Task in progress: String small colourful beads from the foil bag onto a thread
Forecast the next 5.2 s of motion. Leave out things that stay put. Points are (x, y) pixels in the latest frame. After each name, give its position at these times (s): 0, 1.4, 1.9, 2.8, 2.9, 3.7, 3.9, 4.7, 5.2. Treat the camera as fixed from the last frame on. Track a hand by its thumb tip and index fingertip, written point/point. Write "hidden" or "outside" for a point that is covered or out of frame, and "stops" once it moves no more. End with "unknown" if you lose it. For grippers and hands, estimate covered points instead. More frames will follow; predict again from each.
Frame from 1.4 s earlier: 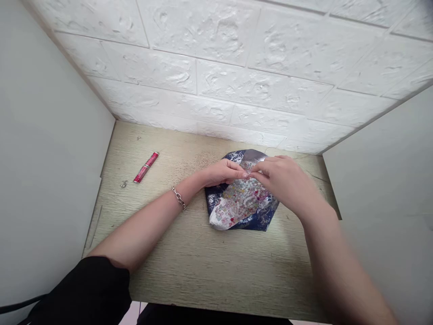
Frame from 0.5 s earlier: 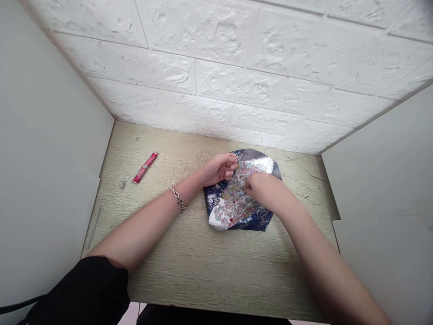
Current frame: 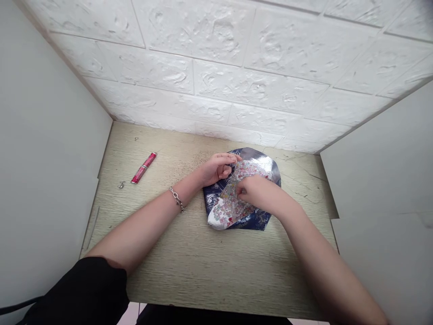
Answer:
right hand: (244, 196)/(241, 200) (232, 206)/(229, 211) (246, 157)/(246, 156) (243, 163)/(243, 161) (243, 163)/(243, 161) (242, 163)/(243, 161) (241, 164)/(242, 161) (241, 164)/(239, 163) (242, 167)/(237, 168)

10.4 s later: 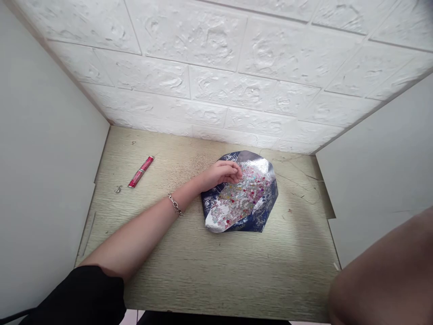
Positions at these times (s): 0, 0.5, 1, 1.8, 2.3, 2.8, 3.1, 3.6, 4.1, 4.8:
thin thread with strung beads: hidden hidden hidden (250, 172) (237, 171) (231, 176) (231, 172) stops
left hand: (238, 173)/(240, 176) (245, 183)/(248, 187) (236, 177)/(229, 179) (231, 182)/(230, 178) (229, 191)/(231, 189) (219, 178)/(220, 181) (214, 167)/(219, 169) (213, 176)/(212, 182) (213, 172)/(216, 176) (215, 174)/(217, 179)

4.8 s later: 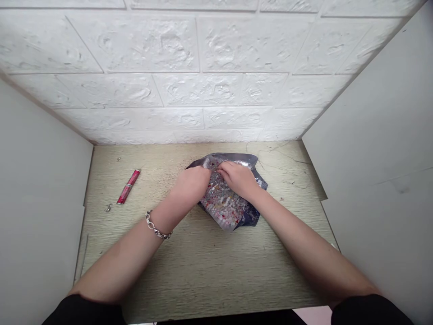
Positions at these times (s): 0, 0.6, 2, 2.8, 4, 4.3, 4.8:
left hand: (202, 177)/(206, 182) (206, 176)/(207, 182) (202, 189)/(203, 194) (199, 195)/(203, 203) (203, 188)/(202, 195) (207, 188)/(204, 193) (209, 186)/(206, 188)

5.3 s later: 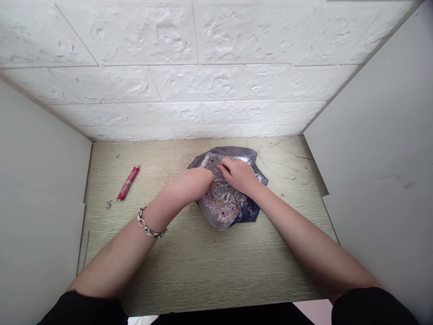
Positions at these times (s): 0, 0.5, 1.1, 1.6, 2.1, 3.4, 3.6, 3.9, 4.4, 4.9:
thin thread with strung beads: (218, 166) (218, 166) (218, 166) (219, 166) (218, 165) (229, 156) (232, 156) (232, 158) (235, 155) (230, 155)
left hand: (206, 184)/(207, 190) (201, 179)/(203, 185) (213, 182)/(211, 187) (215, 184)/(215, 188) (212, 182)/(210, 187) (225, 153)/(228, 162) (225, 155)/(228, 165) (227, 154)/(228, 167) (230, 148)/(231, 163) (227, 148)/(231, 162)
right hand: (220, 166)/(222, 170) (219, 166)/(222, 170) (219, 167)/(223, 171) (219, 167)/(223, 171) (220, 166)/(223, 171) (232, 155)/(224, 153) (235, 154)/(226, 144) (235, 155)/(226, 140) (239, 156)/(234, 142) (233, 160)/(229, 145)

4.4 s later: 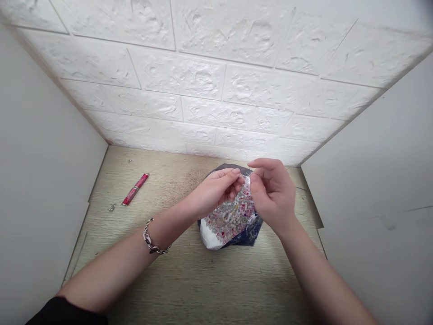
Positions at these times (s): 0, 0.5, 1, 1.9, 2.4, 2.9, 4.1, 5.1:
thin thread with strung beads: (247, 178) (243, 177) (242, 177) (241, 180) (236, 174) (241, 178) (243, 182) (243, 183)
left hand: (242, 171)/(242, 184) (240, 170)/(242, 183) (241, 170)/(240, 184) (240, 171)/(235, 184) (234, 167)/(231, 180) (237, 168)/(238, 180) (236, 168)/(232, 183) (237, 168)/(233, 187)
right hand: (251, 179)/(249, 167) (245, 182)/(243, 169) (243, 180)/(239, 168) (239, 182)/(235, 155) (237, 176)/(235, 176) (241, 179)/(243, 179) (242, 182)/(241, 183) (237, 180)/(237, 179)

